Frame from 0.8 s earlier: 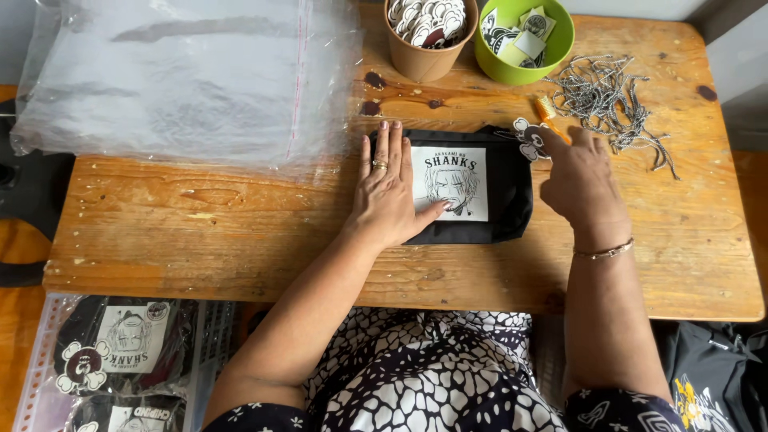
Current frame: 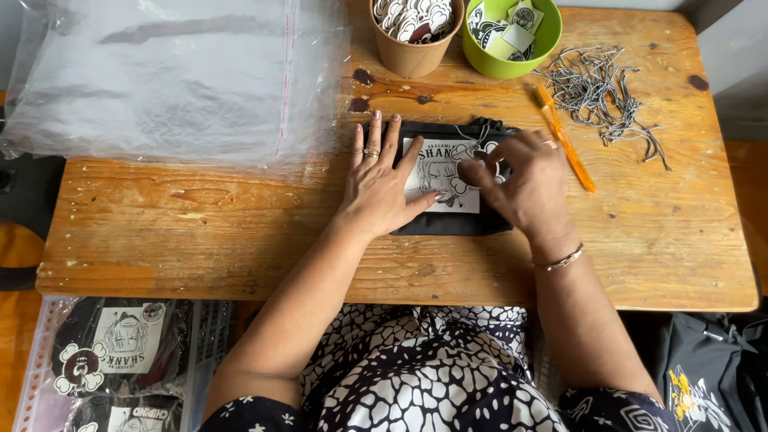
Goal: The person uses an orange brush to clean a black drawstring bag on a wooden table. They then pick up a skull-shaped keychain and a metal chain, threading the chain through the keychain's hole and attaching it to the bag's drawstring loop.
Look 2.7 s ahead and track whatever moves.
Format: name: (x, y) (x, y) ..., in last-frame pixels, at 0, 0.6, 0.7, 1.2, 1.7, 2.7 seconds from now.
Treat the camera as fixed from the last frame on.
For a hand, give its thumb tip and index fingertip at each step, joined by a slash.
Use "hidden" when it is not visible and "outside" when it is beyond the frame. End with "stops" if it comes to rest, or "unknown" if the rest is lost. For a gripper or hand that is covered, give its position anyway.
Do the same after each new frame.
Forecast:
skull-shaped keychain tag: (478, 166) (470, 170) (472, 172) (462, 163) (474, 168) (466, 174)
left hand: (444, 193)/(418, 139) (483, 189)/(472, 147) (482, 191)/(475, 150) (440, 154)/(413, 124) (429, 151)/(415, 128) (390, 122)/(388, 119)
right hand: (468, 163)/(490, 165) (483, 165)/(496, 127) (490, 157)/(500, 127) (425, 182)/(438, 139) (385, 236)/(389, 198) (464, 157)/(475, 129)

